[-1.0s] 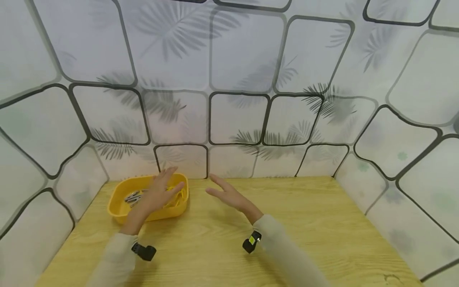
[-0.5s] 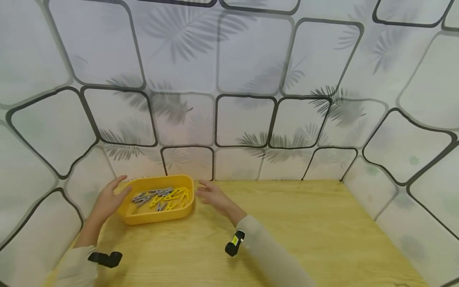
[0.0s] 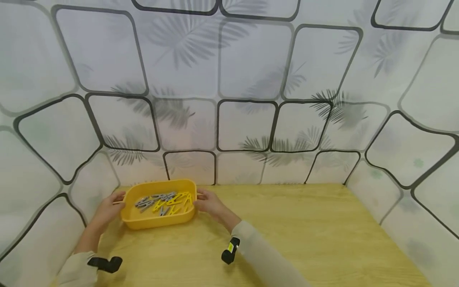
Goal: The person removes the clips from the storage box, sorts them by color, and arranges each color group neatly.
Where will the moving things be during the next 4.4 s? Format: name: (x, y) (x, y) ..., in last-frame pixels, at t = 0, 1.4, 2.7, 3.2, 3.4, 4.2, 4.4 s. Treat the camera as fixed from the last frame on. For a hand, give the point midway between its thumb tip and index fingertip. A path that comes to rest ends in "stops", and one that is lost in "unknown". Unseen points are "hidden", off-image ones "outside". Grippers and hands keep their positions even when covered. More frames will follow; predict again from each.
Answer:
yellow plastic storage box: (159, 204) (195, 207) (200, 206) stops
left hand: (125, 196) (164, 197) stops
right hand: (194, 196) (231, 202) (235, 198) (220, 193) (216, 197) (214, 203) (214, 202)

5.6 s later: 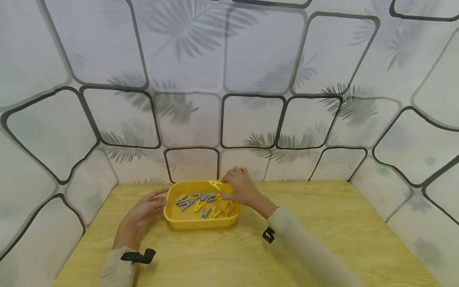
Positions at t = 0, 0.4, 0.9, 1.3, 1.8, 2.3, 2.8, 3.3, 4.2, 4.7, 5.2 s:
yellow clip: (216, 184) (236, 170) (263, 177) (264, 186) (259, 193) stops
right hand: (221, 187) (240, 176) (263, 182) (265, 191) (261, 197) (259, 199) (256, 195) (247, 181) (208, 194) (202, 202) (200, 204)

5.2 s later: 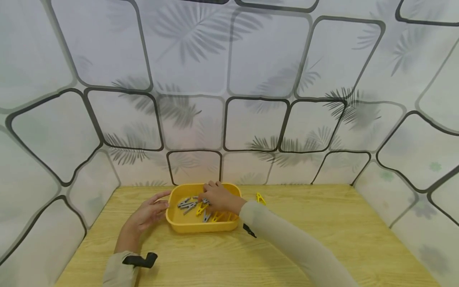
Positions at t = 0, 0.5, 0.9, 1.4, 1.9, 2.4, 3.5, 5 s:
yellow clip: (201, 209) (201, 210) (200, 210) (199, 204) (214, 188) (250, 178) (271, 192) (267, 198)
right hand: (202, 207) (203, 208) (204, 208) (206, 204) (221, 192) (254, 185) (273, 198) (268, 204)

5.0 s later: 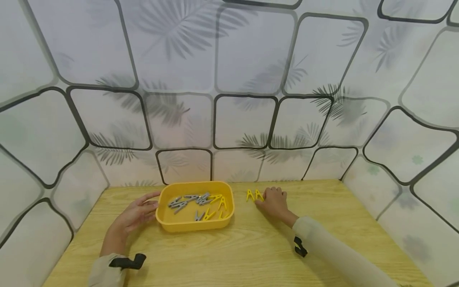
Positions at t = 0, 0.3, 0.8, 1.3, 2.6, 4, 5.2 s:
yellow clip: (209, 214) (209, 214) (209, 214) (209, 214) (209, 214) (205, 210) (251, 172)
right hand: (260, 201) (260, 200) (258, 195) (241, 186) (209, 211) (211, 210) (253, 180)

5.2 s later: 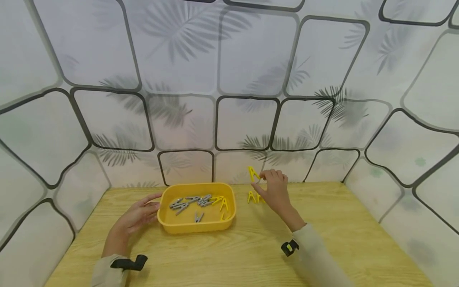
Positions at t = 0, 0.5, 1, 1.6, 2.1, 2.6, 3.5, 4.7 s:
yellow clip: (253, 174) (270, 181) (271, 189) (269, 194) stops
right hand: (255, 181) (272, 187) (273, 196) (272, 200) (271, 201) (270, 202) (269, 198) (221, 205)

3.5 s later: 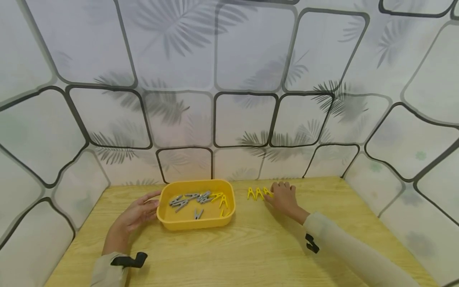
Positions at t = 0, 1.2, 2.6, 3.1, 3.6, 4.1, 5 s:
yellow clip: (224, 212) (224, 212) (215, 213) (215, 213) (209, 203) (216, 189) (262, 176)
right hand: (268, 194) (221, 202) (219, 212) (219, 211) (215, 204) (222, 190) (265, 181)

